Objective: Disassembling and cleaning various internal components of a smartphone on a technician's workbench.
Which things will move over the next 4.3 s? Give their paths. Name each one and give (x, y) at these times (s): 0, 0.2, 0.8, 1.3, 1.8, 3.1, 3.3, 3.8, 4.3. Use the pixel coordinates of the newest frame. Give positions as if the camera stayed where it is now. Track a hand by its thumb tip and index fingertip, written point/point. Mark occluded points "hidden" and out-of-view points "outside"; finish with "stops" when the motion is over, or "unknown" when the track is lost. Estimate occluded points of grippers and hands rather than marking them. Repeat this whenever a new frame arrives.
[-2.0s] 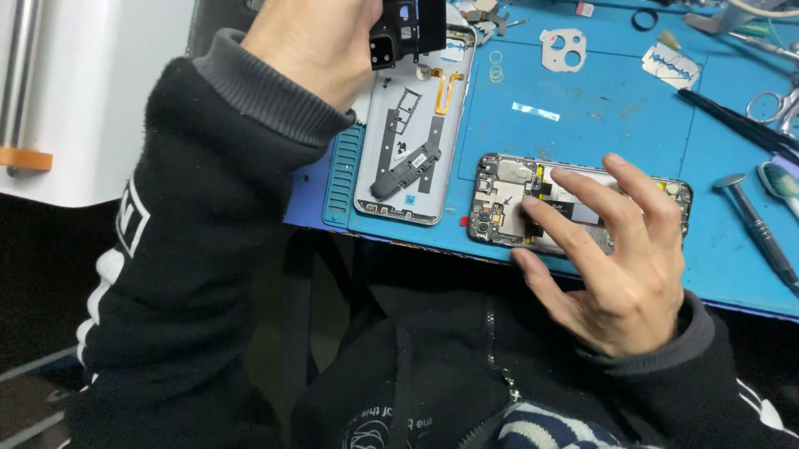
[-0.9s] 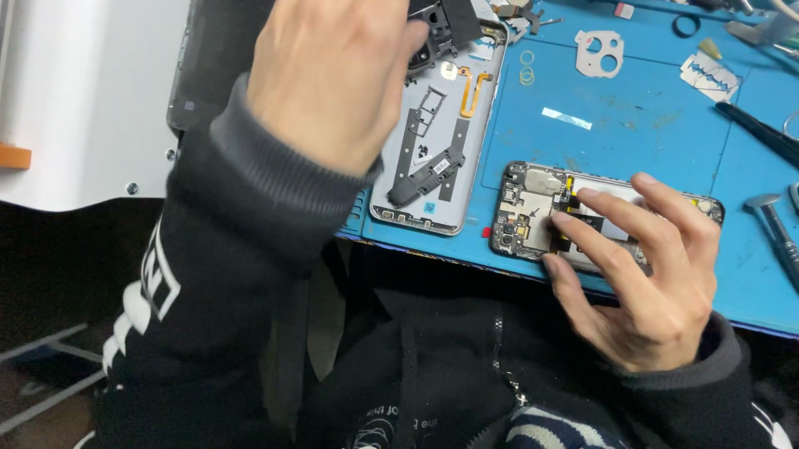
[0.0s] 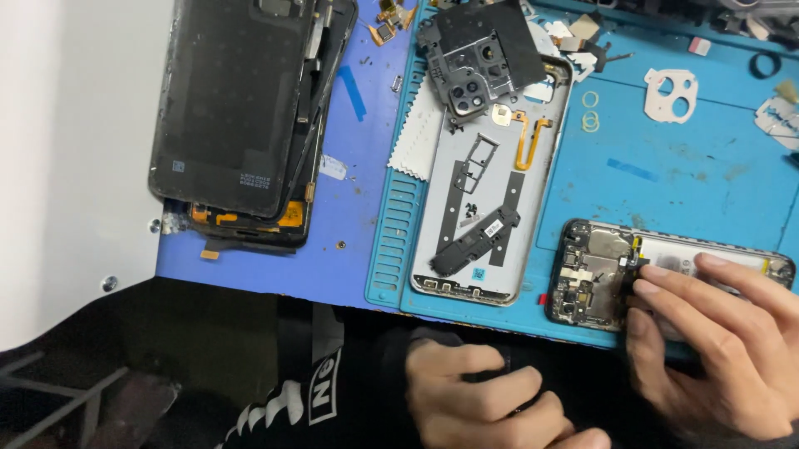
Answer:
black motherboard shield with camera lenses: (482, 57) (482, 57) (482, 57) (495, 83) (499, 129) (655, 155) (672, 127) (658, 150) (669, 164)
silver phone back cover: (489, 182) (489, 182) (489, 182) (489, 200) (468, 240) (596, 286) (603, 280) (605, 284) (596, 279)
fingerprint sensor with orange flex cable: (523, 133) (523, 133) (523, 133) (522, 152) (507, 204) (621, 259) (659, 240) (655, 246) (642, 242)
black loudspeaker module: (474, 242) (474, 242) (474, 242) (472, 251) (431, 279) (557, 328) (564, 334) (579, 345) (570, 339)
black SIM card tray: (476, 163) (476, 163) (476, 163) (474, 175) (455, 212) (571, 244) (589, 237) (593, 258) (582, 251)
left hand: (571, 415)/(599, 434) (542, 363)/(518, 361) (525, 279)/(447, 226) (505, 301)/(426, 248) (450, 339)/(372, 280) (597, 443)/(616, 293) outside/(555, 128) (680, 266)/(644, 138) (675, 165)/(659, 144)
right hand: (646, 302)/(651, 282) (653, 303)/(658, 285) (652, 315)/(668, 308) (653, 310)/(672, 297) (649, 292)/(659, 281) (653, 234)/(611, 218) (705, 228)/(662, 224) (690, 223)/(665, 228) (677, 225)/(656, 229)

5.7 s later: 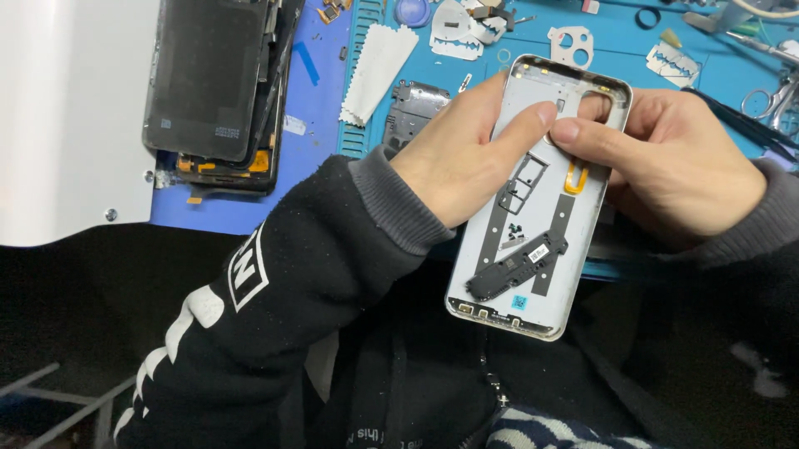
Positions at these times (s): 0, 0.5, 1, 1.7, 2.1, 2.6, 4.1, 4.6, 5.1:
silver phone back cover: (538, 200) (540, 194) (532, 193) (556, 181) (554, 180) (534, 176) (535, 185) (532, 209) (528, 219)
fingerprint sensor with orange flex cable: (576, 168) (574, 166) (564, 167) (587, 150) (582, 129) (566, 133) (566, 152) (566, 181) (571, 189)
black loudspeaker module: (516, 267) (518, 265) (513, 265) (537, 256) (531, 261) (506, 251) (521, 257) (502, 277) (500, 284)
black SIM card tray: (522, 183) (522, 180) (516, 181) (533, 172) (528, 173) (509, 170) (519, 175) (518, 202) (519, 209)
left hand: (549, 112)/(552, 109) (537, 105)/(551, 103) (533, 104)/(545, 94) (541, 93)/(554, 71) (544, 84)/(561, 64) (531, 95)/(551, 90) (521, 100)/(544, 102) (534, 125)/(547, 135) (539, 142)/(541, 148)
right hand: (567, 130)/(553, 142) (563, 127)/(546, 135) (561, 128)/(562, 154) (569, 111)/(531, 106) (607, 111)/(559, 96) (593, 138)/(582, 109) (575, 117)/(545, 84) (566, 155)/(559, 135) (573, 162)/(568, 153)

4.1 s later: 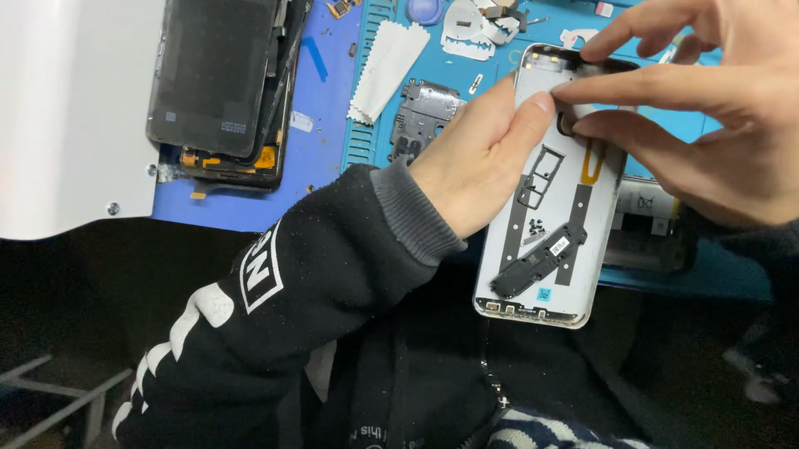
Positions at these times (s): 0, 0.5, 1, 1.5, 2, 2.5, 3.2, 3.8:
silver phone back cover: (556, 187) (552, 213) (547, 222) (546, 217) (550, 213) (515, 184) (457, 146) (446, 130)
fingerprint sensor with orange flex cable: (591, 155) (588, 184) (591, 193) (585, 192) (594, 174) (690, 100) (668, 143) (658, 167)
black loudspeaker module: (538, 261) (518, 281) (516, 288) (517, 286) (523, 282) (493, 256) (476, 214) (468, 186)
black SIM card tray: (539, 177) (537, 204) (538, 211) (539, 210) (543, 205) (498, 175) (445, 143) (435, 120)
left hand: (547, 100)/(567, 102) (560, 126)/(570, 136) (564, 143)/(562, 149) (562, 136)/(564, 146) (567, 133)/(565, 144) (515, 103)/(532, 110) (452, 78)/(459, 87) (426, 64)/(395, 84)
right hand: (601, 119)/(574, 84) (589, 158)/(583, 137) (595, 165)/(590, 156) (589, 160)/(584, 152) (603, 133)/(604, 130) (698, 68)/(681, 86) (670, 126)/(674, 94) (662, 176)/(665, 136)

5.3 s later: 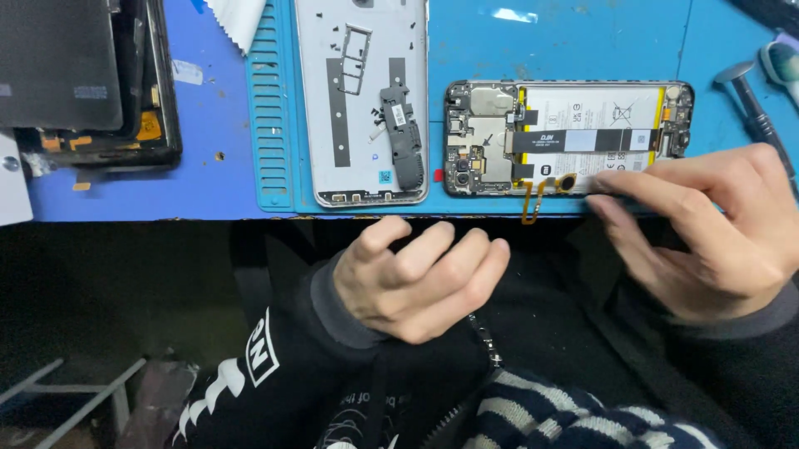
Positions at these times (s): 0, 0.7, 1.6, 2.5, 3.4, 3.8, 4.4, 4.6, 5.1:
fingerprint sensor with orange flex cable: (543, 195) (559, 221) (552, 213) (548, 196) (512, 177) (510, 176) (507, 179) (508, 180) (520, 174)
left hand: (473, 260)/(502, 243) (457, 257)/(480, 226) (496, 203)/(525, 174) (504, 230)/(508, 214) (441, 234)/(459, 232) (445, 236)/(471, 222) (471, 222)/(486, 210) (462, 222)/(485, 210) (459, 231)/(477, 218)
right hand: (605, 203)/(611, 177) (597, 223)/(604, 185) (596, 209)/(582, 168) (595, 198)/(573, 202) (551, 179)/(540, 172) (550, 180)/(541, 170) (548, 184)/(542, 173) (550, 186)/(542, 174) (659, 169)/(647, 160)

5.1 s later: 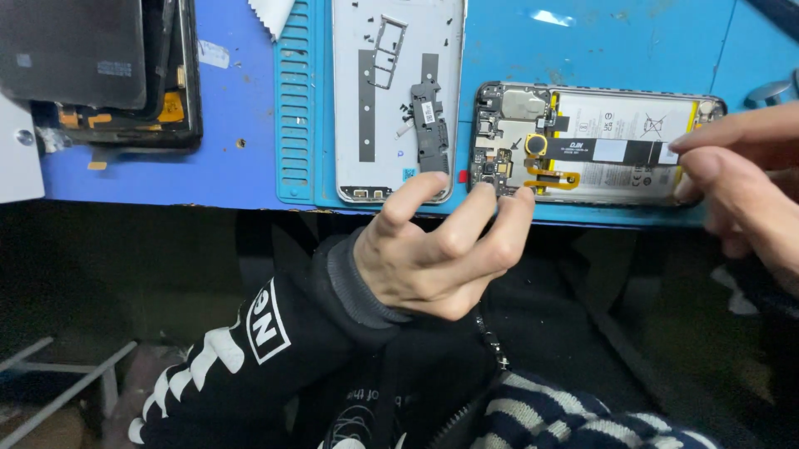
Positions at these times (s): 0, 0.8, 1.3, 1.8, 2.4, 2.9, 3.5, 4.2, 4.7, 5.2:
black loudspeaker module: (431, 130) (431, 130) (431, 130) (431, 130) (431, 130) (431, 130) (431, 130) (431, 130) (411, 127) (362, 80)
left hand: (480, 223)/(500, 210) (556, 228)/(525, 133) (553, 202)/(530, 119) (551, 201)/(560, 89) (525, 161)/(554, 86) (514, 170)/(544, 98) (468, 292)/(512, 266) (422, 197)/(425, 17) (417, 177)/(445, 43) (346, 126)/(351, 93)
right hand: (686, 167)/(672, 157) (638, 199)/(635, 173) (736, 191)/(751, 172) (776, 180)/(795, 164) (735, 176)/(746, 143) (732, 179)/(733, 143) (694, 212)/(699, 158) (726, 194)/(754, 147) (739, 176)/(770, 139) (691, 179)/(719, 122)

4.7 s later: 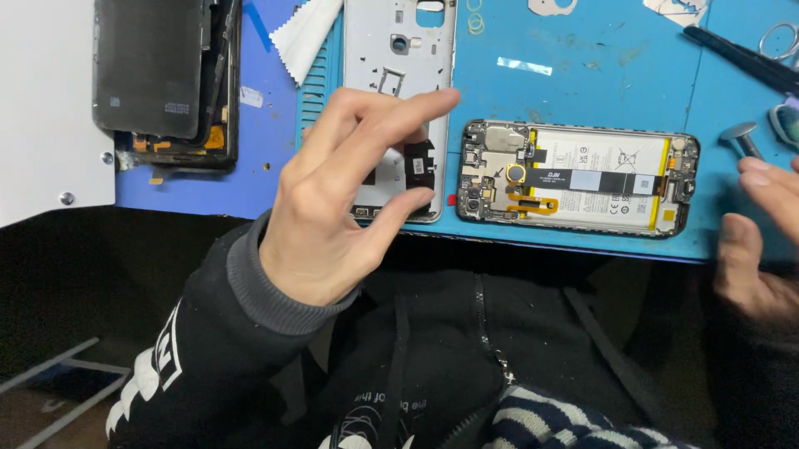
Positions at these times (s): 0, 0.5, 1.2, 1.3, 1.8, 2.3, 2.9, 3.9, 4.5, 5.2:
black loudspeaker module: (419, 165) (383, 130) (484, 163) (499, 163) (542, 165) (556, 151) (557, 164) (586, 137) (631, 135) (634, 177)
green and white toothbrush: (787, 125) (787, 125) (787, 125) (787, 125) (787, 125) (787, 125) (787, 125) (757, 134) (744, 150) (737, 139)
left hand: (422, 205)/(436, 108) (364, 164)/(366, 142) (427, 230)/(457, 221) (413, 212)/(426, 178) (576, 170)/(604, 144) (607, 130)/(640, 121) (619, 140)/(643, 142) (610, 119)/(610, 171) (667, 110)/(651, 167) (669, 142)/(655, 198)
right hand: (731, 215)/(755, 182) (666, 215)/(681, 166) (497, 184)/(499, 203) (508, 175)/(509, 194) (619, 213)/(594, 201) outside outside outside outside outside

